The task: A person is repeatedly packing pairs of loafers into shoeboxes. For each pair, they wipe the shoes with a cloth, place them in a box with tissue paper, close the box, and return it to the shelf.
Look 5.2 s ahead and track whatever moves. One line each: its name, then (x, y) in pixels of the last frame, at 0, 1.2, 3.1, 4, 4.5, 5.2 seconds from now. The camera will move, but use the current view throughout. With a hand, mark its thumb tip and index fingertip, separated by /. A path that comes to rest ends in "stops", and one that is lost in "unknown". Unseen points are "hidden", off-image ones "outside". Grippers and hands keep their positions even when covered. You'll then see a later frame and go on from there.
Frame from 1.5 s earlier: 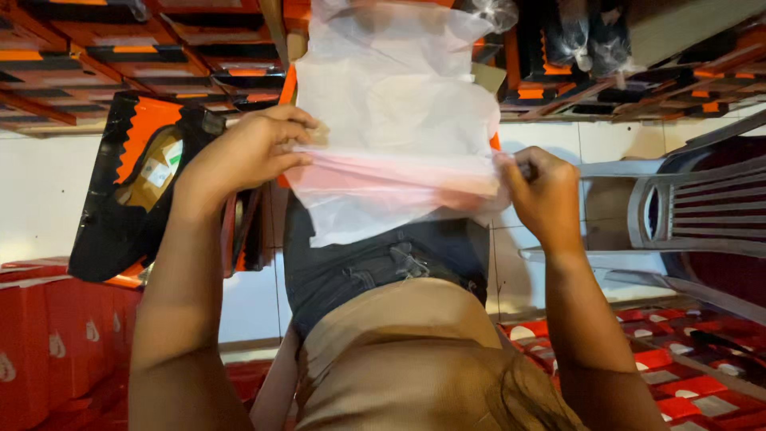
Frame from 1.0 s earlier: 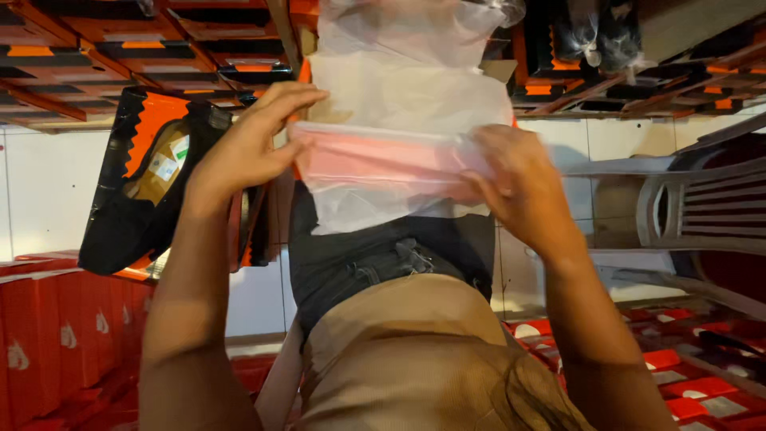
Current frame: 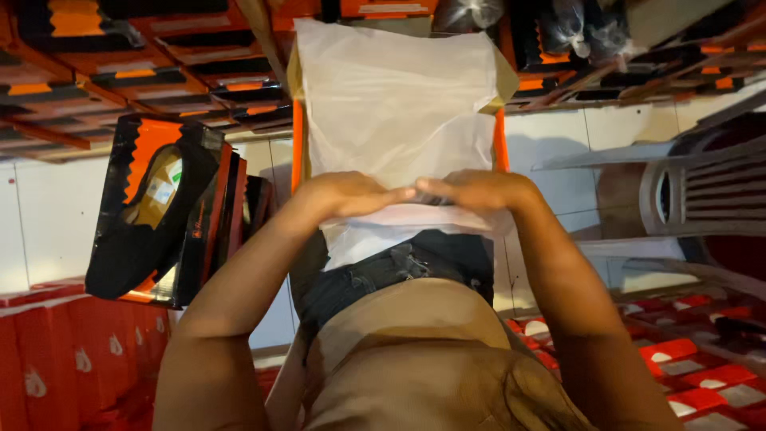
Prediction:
white tissue paper sheet: (399, 141) (400, 159) (556, 133) stops
black loafer with laces: hidden hidden outside (398, 41) (482, 34) (619, 117)
blue cloth: hidden hidden outside outside outside (536, 18)
open orange shoebox: (399, 156) (401, 162) (417, 135) stops
left hand: (416, 195)/(391, 213) (330, 167)/(328, 154) (298, 27)/outside (358, 124)/(359, 78) (387, 152)/(413, 122) (456, 238)/(477, 194)
right hand: (411, 194)/(427, 210) (452, 217)/(453, 152) outside (443, 50)/outside (660, 1)/outside (671, 163)/(668, 88)

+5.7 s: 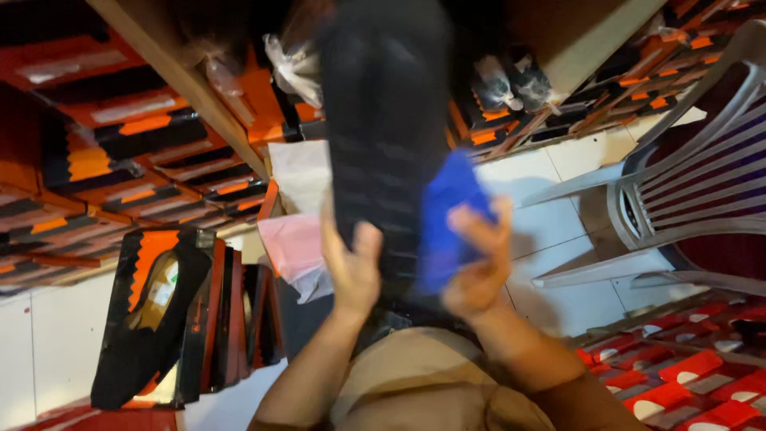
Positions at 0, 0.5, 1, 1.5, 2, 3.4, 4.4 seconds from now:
black loafer with laces: (385, 150) (389, 157) (234, 128) (359, 188) (338, 183) (315, 190) (285, 169)
blue cloth: (452, 218) (442, 42) (358, 296) (373, 255) (449, 215) (385, 265) (354, 273)
left hand: (370, 227)/(340, 185) (349, 221)/(347, 180) (227, 199)/(258, 166) (328, 230)/(359, 218) (306, 195)/(344, 178) (293, 205)/(300, 191) (307, 184)/(323, 167)
right hand: (474, 277)/(459, 235) (448, 65)/(445, 23) (355, 304)/(337, 283) (371, 298)/(356, 282) (468, 230)/(467, 184) (386, 278)/(385, 244) (353, 304)/(337, 286)

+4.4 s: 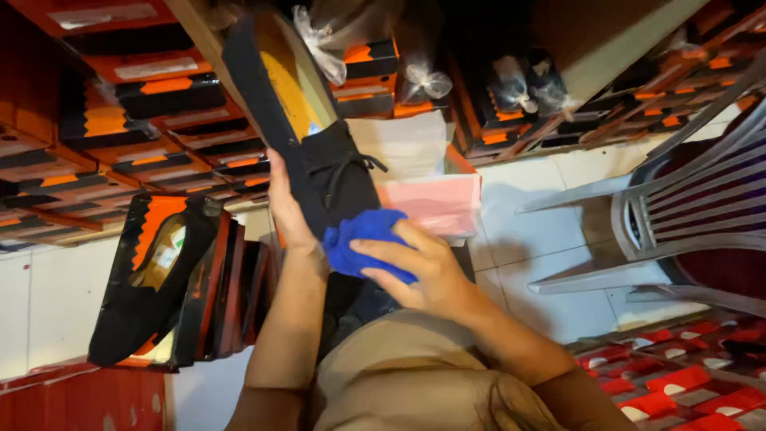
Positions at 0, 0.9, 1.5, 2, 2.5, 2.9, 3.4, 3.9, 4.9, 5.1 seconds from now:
black loafer with laces: (305, 138) (285, 133) (416, 178) (389, 171) (459, 274) (453, 188) (363, 185) (321, 175) (316, 208) (238, 187)
blue cloth: (366, 243) (412, 229) (476, 190) (440, 208) (564, 168) (603, 149) (392, 256) (365, 268) (371, 30) hidden
left hand: (327, 154)/(341, 141) (247, 176)/(273, 139) (439, 265)/(419, 208) (401, 260)/(381, 199) (410, 346)/(453, 238) (294, 189)/(379, 175) (347, 194)/(337, 168) (327, 197)/(330, 178) (290, 230)/(277, 157) (226, 210)/(190, 129)
right hand: (362, 274)/(348, 253) (418, 224)/(419, 183) (476, 213)/(479, 192) (441, 223)/(446, 201) (588, 218)/(568, 164) (562, 204)/(585, 143) (386, 281)/(382, 260) (366, 303)/(368, 278) (403, 8)/(379, 13) unknown

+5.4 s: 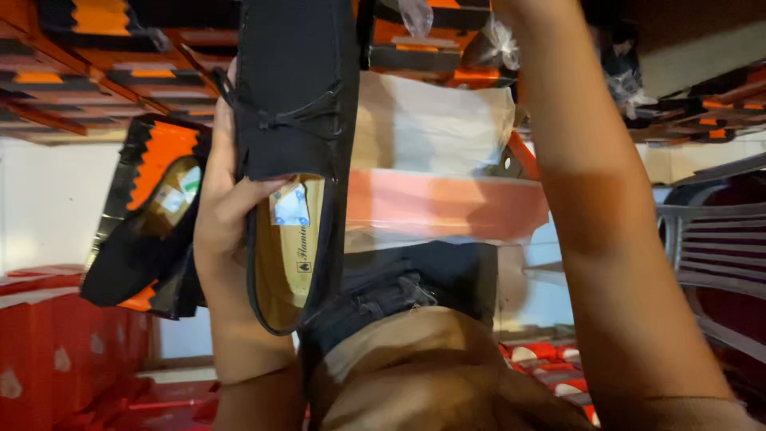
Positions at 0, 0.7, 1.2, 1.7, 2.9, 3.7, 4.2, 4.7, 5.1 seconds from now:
white tissue paper sheet: (425, 168) (425, 168) (422, 203) (429, 164) (424, 181) (431, 187) (422, 166) (429, 169) (424, 159)
black loafer with laces: (293, 150) (484, 120) (437, 133) (435, 216) (437, 226) hidden hidden hidden hidden
open orange shoebox: (413, 177) (413, 177) (429, 199) (425, 192) (419, 205) (422, 191) stops
left hand: (291, 172)/(239, 78) (477, 171)/(379, 70) (384, 244)/(404, 225) (381, 256)/(377, 246) (301, 271)/(373, 227) (340, 205)/(349, 139) (302, 173)/(304, 137) (452, 276)/(462, 245) (418, 218)/(419, 193)
right hand: (473, 17)/(491, 14) (492, 196)/(527, 62) (511, 181)/(458, 114) (483, 238)/(468, 209) (534, 325)/(520, 278) (550, 238)/(521, 209) (446, 221)/(443, 197) (465, 184)/(444, 169) (465, 188)/(451, 168)

